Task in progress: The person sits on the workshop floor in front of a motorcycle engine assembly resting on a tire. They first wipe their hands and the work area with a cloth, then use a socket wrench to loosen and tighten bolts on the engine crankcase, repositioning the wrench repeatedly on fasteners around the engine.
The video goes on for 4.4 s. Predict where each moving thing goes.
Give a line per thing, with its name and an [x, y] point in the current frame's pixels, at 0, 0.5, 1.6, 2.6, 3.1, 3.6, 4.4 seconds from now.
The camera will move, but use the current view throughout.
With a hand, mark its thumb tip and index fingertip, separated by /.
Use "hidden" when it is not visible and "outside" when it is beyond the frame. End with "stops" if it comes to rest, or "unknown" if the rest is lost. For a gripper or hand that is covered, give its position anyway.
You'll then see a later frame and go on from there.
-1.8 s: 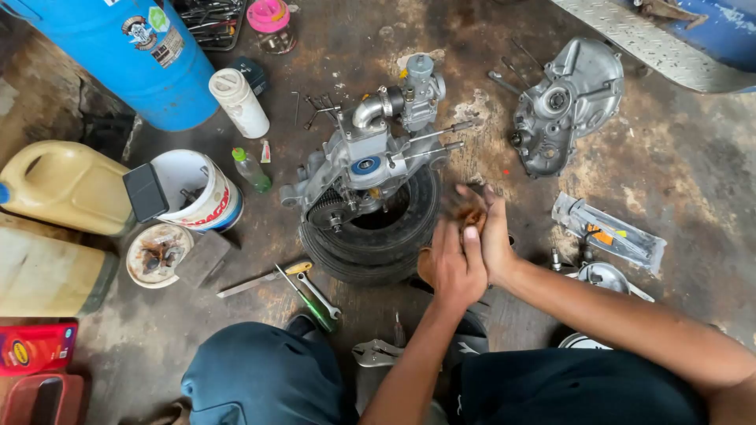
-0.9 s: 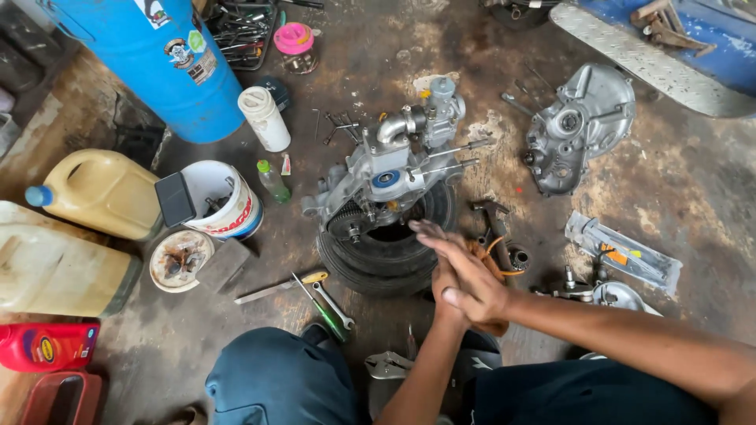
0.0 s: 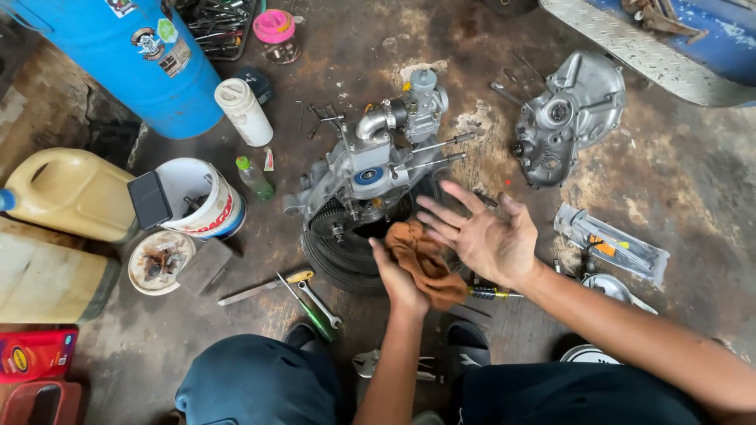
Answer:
orange-brown cloth rag: [425, 264] [420, 254] [419, 271] [408, 274] [412, 298] [401, 283] [426, 231]
left hand: [368, 236]/[403, 222] [408, 246]/[398, 233] [404, 250]/[407, 236] [380, 236]/[399, 231] [380, 254]/[406, 263] [369, 231]/[380, 236] [348, 156]/[337, 144]
right hand: [509, 197]/[444, 180] [399, 308]/[384, 241] [448, 259]/[419, 222] [442, 282]/[440, 280] [428, 325]/[434, 321] [413, 284]/[407, 283] [423, 244]/[425, 196]

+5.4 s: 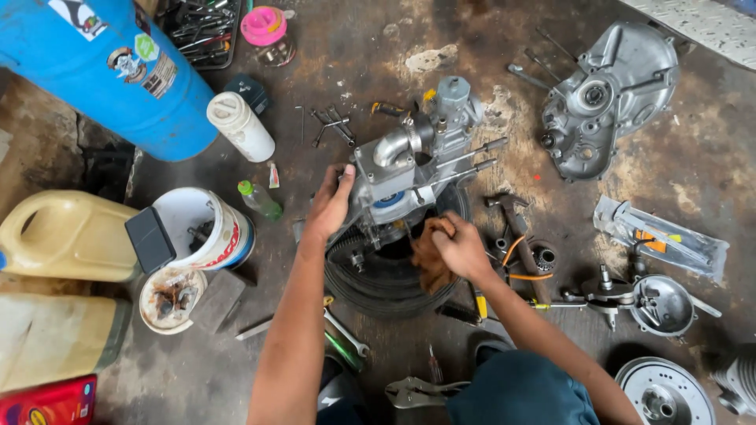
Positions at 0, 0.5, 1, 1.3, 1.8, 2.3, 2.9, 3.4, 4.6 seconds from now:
orange-brown cloth rag: [431, 256] [427, 242] [538, 261] [518, 291] [538, 279] stops
silver engine assembly with carburetor: [390, 184] [395, 182] [393, 187] [392, 184] [412, 188] [411, 185] [409, 187] [410, 207] [427, 208]
left hand: [349, 164]/[348, 165] [363, 127]/[372, 142] [371, 140]/[375, 150] [371, 139]/[364, 152] [375, 156]/[363, 166] [378, 148]/[371, 158] [366, 168]/[378, 184] [384, 205]/[380, 214] [403, 187]/[401, 178]
right hand: [438, 238]/[432, 229] [437, 215]/[429, 221] [544, 234]/[549, 233] [496, 258]/[506, 248] [440, 228]/[448, 231] [427, 201]/[441, 212] [428, 192]/[427, 196] [416, 185]/[424, 190] [501, 212]/[495, 228]

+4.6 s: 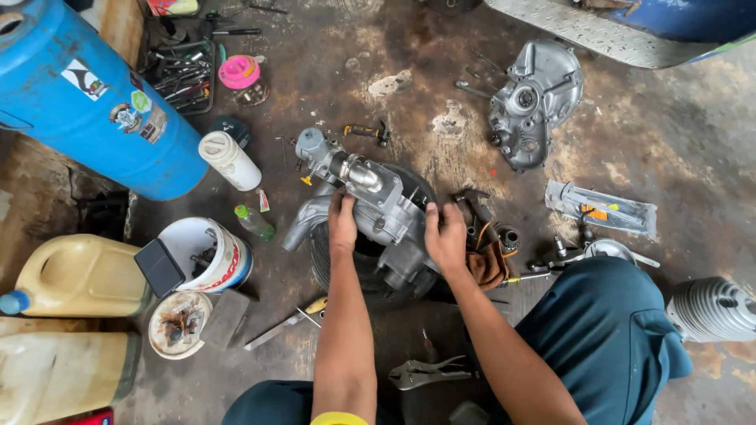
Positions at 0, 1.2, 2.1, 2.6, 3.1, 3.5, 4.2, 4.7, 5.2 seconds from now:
orange-brown cloth rag: [488, 262] [488, 262] [488, 262] [488, 262] [488, 262] [488, 262] [488, 262] [501, 250] [545, 177]
silver engine assembly with carburetor: [377, 210] [364, 218] [344, 213] [347, 214] [355, 214] [353, 192] stops
left hand: [353, 194]/[353, 187] [346, 201]/[344, 191] [318, 213]/[317, 217] [322, 216]/[311, 219] [306, 231]/[310, 227] [332, 245]/[352, 245] [461, 250]/[459, 246] [463, 270]/[463, 258] [496, 216]/[484, 204]
right hand: [434, 204]/[433, 219] [421, 210]/[419, 234] [379, 160]/[389, 190] [380, 169]/[393, 190] [399, 154]/[402, 160] [443, 178]/[448, 168] [554, 246]/[549, 235] [511, 226]/[509, 223] [517, 221]/[515, 191]

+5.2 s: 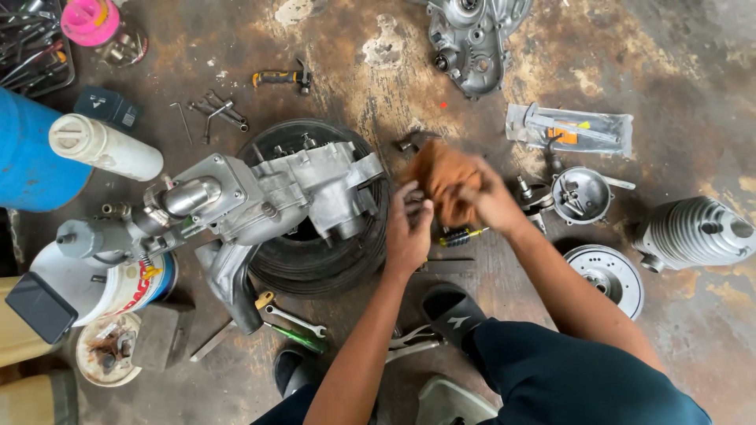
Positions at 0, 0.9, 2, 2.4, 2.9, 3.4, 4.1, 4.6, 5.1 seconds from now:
orange-brown cloth rag: [449, 181] [312, 284] [363, 282] [327, 300] [257, 344] [320, 317] [286, 368] stops
Y-shaped socket wrench: hidden hidden hidden [449, 194] [423, 184] [265, 314] [248, 290] [262, 299] [262, 284]
left hand: [426, 201]/[414, 184] [299, 284]/[293, 276] [351, 279]/[344, 268] [322, 287]/[303, 273] [254, 330]/[254, 316] [319, 308]/[297, 302] [208, 346]/[210, 304] [228, 287]/[234, 286] [245, 258]/[247, 256]
right hand: [454, 201]/[448, 163] [436, 211]/[433, 204] [430, 209]/[436, 205] [444, 203]/[446, 189] [419, 197]/[428, 180] [254, 312]/[261, 304] [252, 275]/[248, 276] [269, 283]/[268, 293] [258, 287]/[265, 279]

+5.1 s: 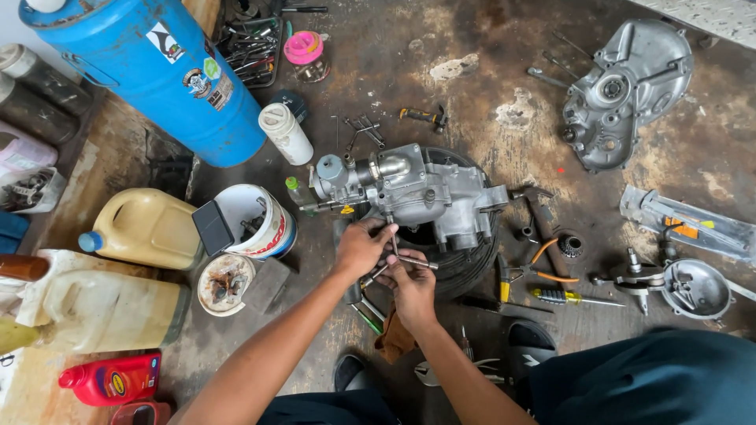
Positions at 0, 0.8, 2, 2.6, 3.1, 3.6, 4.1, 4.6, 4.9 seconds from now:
left hand: [394, 229]/[390, 230] [396, 225]/[387, 225] [410, 255]/[387, 252] [404, 247]/[389, 246] [389, 240]/[394, 241] [395, 242]/[393, 239] [398, 243]/[400, 239] [398, 233]/[393, 230] [396, 233]/[391, 231]
right hand: [395, 257]/[400, 253] [403, 257]/[396, 287] [394, 261]/[393, 260] [397, 254]/[399, 261] [398, 264]/[404, 259] [440, 253]/[429, 238] [387, 265]/[392, 260] stops

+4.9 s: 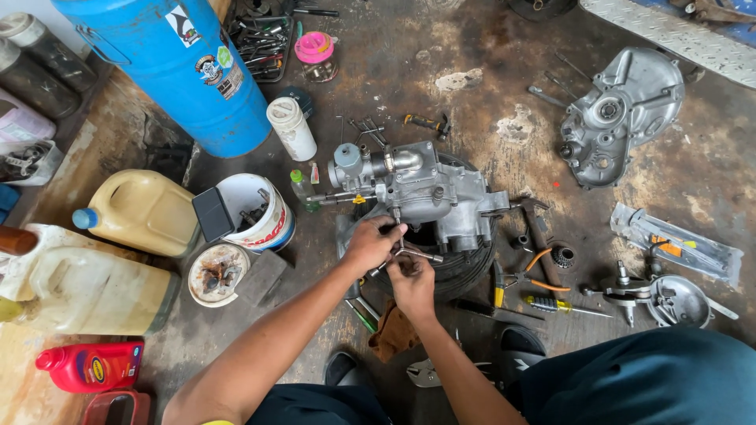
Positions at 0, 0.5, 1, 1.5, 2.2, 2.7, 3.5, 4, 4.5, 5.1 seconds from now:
right hand: [391, 259]/[392, 260] [393, 255]/[393, 255] [401, 258]/[401, 230] [403, 271]/[410, 233] [405, 250]/[393, 257] [387, 255]/[406, 247] [393, 265]/[383, 246] [391, 289]/[380, 295] [393, 258]/[392, 262] [385, 266]/[404, 242]

